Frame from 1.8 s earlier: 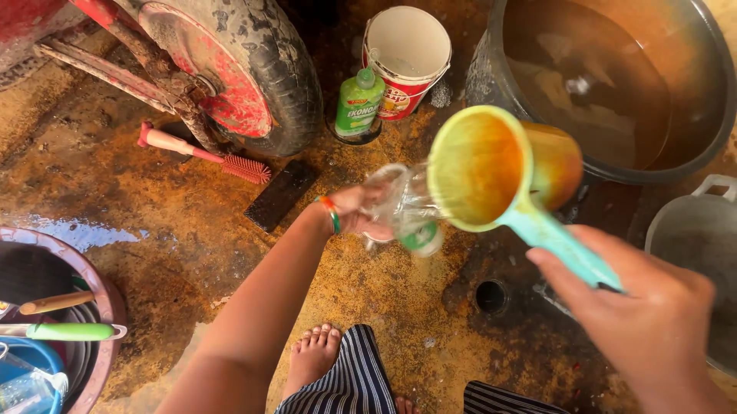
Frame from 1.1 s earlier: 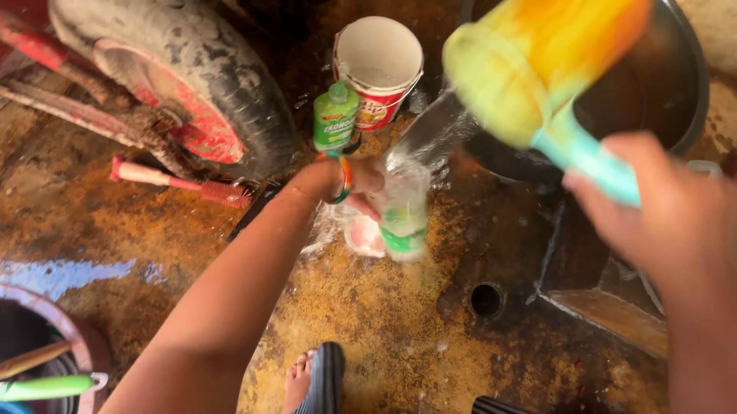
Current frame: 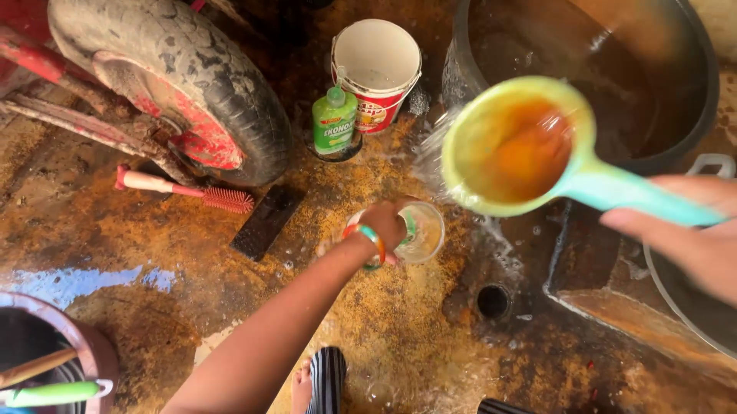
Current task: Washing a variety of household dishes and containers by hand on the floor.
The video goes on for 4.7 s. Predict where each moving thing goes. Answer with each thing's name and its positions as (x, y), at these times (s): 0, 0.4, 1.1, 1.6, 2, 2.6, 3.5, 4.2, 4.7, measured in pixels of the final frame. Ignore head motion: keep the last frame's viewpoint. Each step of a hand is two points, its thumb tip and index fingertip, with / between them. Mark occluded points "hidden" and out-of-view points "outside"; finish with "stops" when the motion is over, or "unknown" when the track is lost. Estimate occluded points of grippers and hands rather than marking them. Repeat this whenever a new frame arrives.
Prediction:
yellow-green water dipper with turquoise handle: (524, 149) (499, 209) (436, 191) (430, 202) (441, 209) (448, 204) (430, 240) (414, 222) (431, 183)
clear plastic cup with green label: (415, 231) (379, 224) (123, 278) outside outside stops
small clear container with pink base: (356, 227) (356, 227) (356, 227) (356, 227) (356, 227) (356, 227) (347, 229) (336, 232) (359, 234)
left hand: (400, 216)/(415, 195) (365, 238)/(395, 199) (123, 368)/(112, 342) outside/(64, 400) (345, 343)/(338, 327) (378, 259)/(386, 238) (364, 244)/(404, 233) (366, 263)/(361, 248) (384, 220)/(382, 225)
right hand: (614, 219)/(617, 196) (582, 263)/(582, 246) (538, 235)/(530, 228) (527, 236)/(519, 231) (541, 247)/(534, 239) (538, 259)/(542, 245) (462, 284)/(480, 253) (437, 281)/(448, 249) (466, 275)/(476, 246)

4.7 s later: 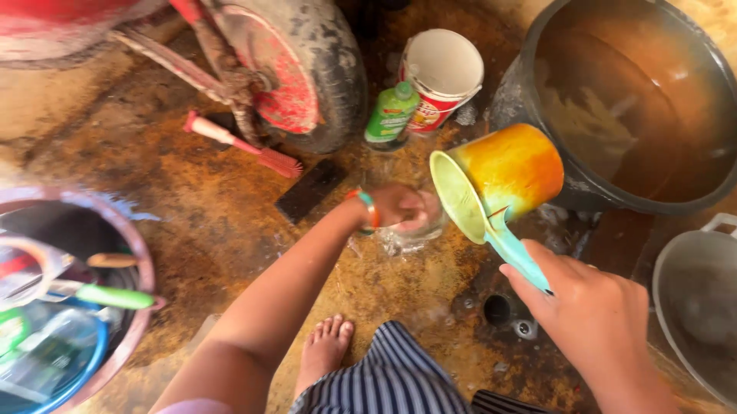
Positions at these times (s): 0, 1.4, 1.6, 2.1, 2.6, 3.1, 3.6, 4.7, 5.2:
yellow-green water dipper with turquoise handle: (495, 184) (132, 208) (124, 218) (209, 165) (722, 283) outside (661, 271) (513, 222) (521, 188)
small clear container with pink base: (412, 219) (85, 316) (82, 312) (66, 326) hidden hidden hidden hidden hidden
dark frying pan with pink and black handle: hidden hidden hidden hidden outside outside outside (441, 247) (482, 243)
left hand: (425, 218)/(420, 223) (62, 311)/(77, 298) (71, 315)/(55, 307) (140, 326)/(118, 307) (459, 264)/(462, 229) (723, 355)/(732, 279) (618, 285)/(617, 233) (486, 217)/(476, 185) (490, 191)/(475, 170)
right hand: (511, 271)/(525, 247) (291, 284)/(301, 232) (290, 287)/(297, 238) (359, 252)/(366, 214) outside outside outside (444, 314)/(455, 308) (548, 234)/(530, 238)

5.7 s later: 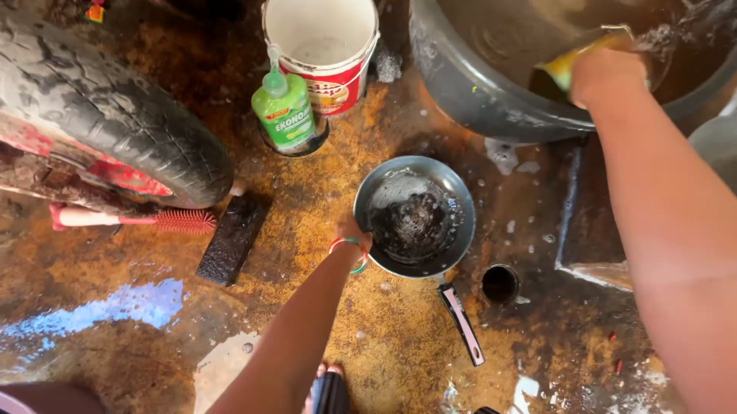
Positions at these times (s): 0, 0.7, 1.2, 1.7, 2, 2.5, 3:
yellow-green water dipper with turquoise handle: (582, 67) (553, 35) (593, 38) (551, 60) (623, 26) (557, 29) (427, 87)
dark frying pan with pink and black handle: (413, 217) (442, 225) (424, 196) (427, 195) (394, 209) (399, 249) (412, 245)
left hand: (372, 234)/(351, 214) (420, 190)/(408, 171) (398, 177)/(449, 147) (418, 158)/(440, 149) (356, 172)/(385, 133) (345, 207)/(350, 198) (391, 186)/(395, 166)
right hand: (583, 89)/(590, 80) (513, 96)/(512, 107) (550, 109)/(559, 111) (548, 150)/(584, 140) (607, 67)/(651, 53) (559, 79)/(557, 97) (442, 157)/(465, 163)

